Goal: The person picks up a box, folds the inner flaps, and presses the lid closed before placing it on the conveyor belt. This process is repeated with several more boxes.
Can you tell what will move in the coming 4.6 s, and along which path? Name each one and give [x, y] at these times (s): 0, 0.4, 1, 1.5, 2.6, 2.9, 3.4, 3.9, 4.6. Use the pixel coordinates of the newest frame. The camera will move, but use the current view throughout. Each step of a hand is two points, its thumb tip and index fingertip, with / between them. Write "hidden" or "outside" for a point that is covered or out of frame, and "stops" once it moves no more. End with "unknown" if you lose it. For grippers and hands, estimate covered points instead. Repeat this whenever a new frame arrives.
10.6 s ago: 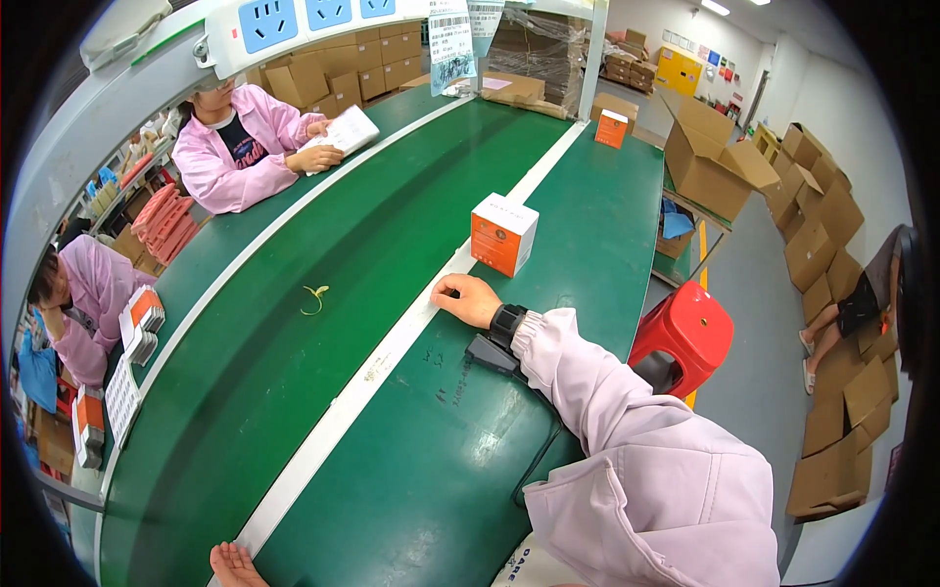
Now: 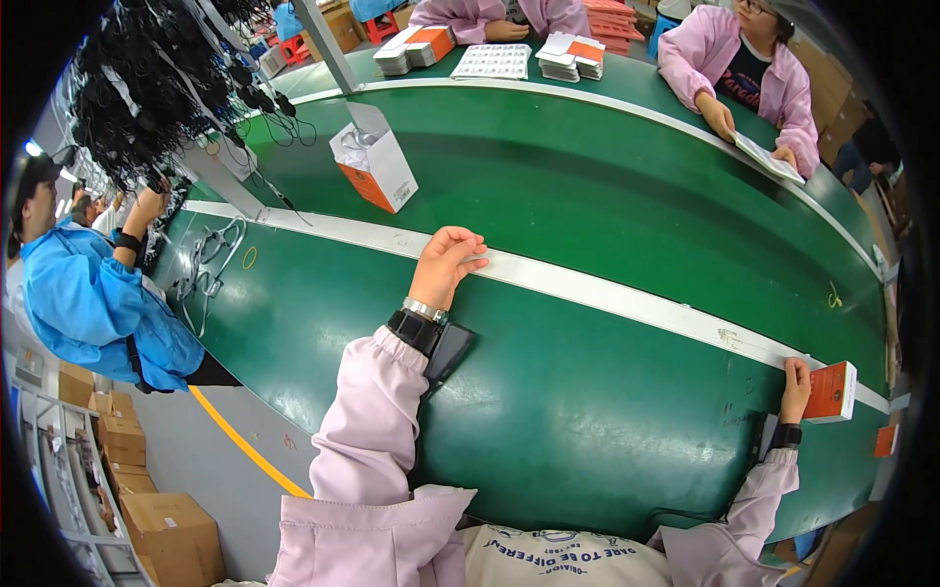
white and orange waist fan box: [376, 166] [376, 166] [376, 166] [376, 166] [607, 262] [737, 339] [733, 335] [725, 350] [717, 354]
left hand: [469, 241]/[470, 238] [469, 240]/[470, 238] [419, 221]/[416, 217] [367, 186]/[364, 181] [567, 286]/[539, 230] [653, 366]/[615, 279] [630, 326]/[639, 304] [629, 354]/[632, 324] [630, 369]/[634, 322]

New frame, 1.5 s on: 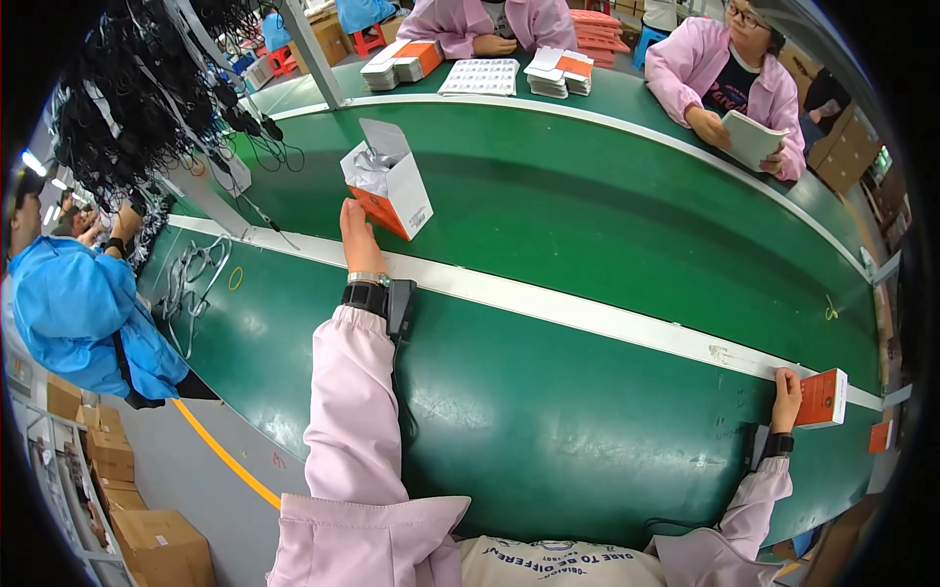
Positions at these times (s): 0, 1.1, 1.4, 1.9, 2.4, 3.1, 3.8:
white and orange waist fan box: [389, 188] [556, 278] [635, 341] [623, 340] [626, 357] [625, 362] [619, 361]
left hand: [353, 206]/[350, 200] [554, 307]/[525, 250] [643, 386]/[603, 300] [619, 347]/[627, 325] [617, 374]/[620, 345] [619, 389]/[622, 342] [597, 380]/[609, 370]
right hand: [782, 373]/[779, 374] [722, 350]/[725, 339] [633, 380]/[676, 326] [622, 364]/[659, 328] [625, 382]/[655, 349] [618, 398]/[649, 356] [626, 399]/[637, 379]

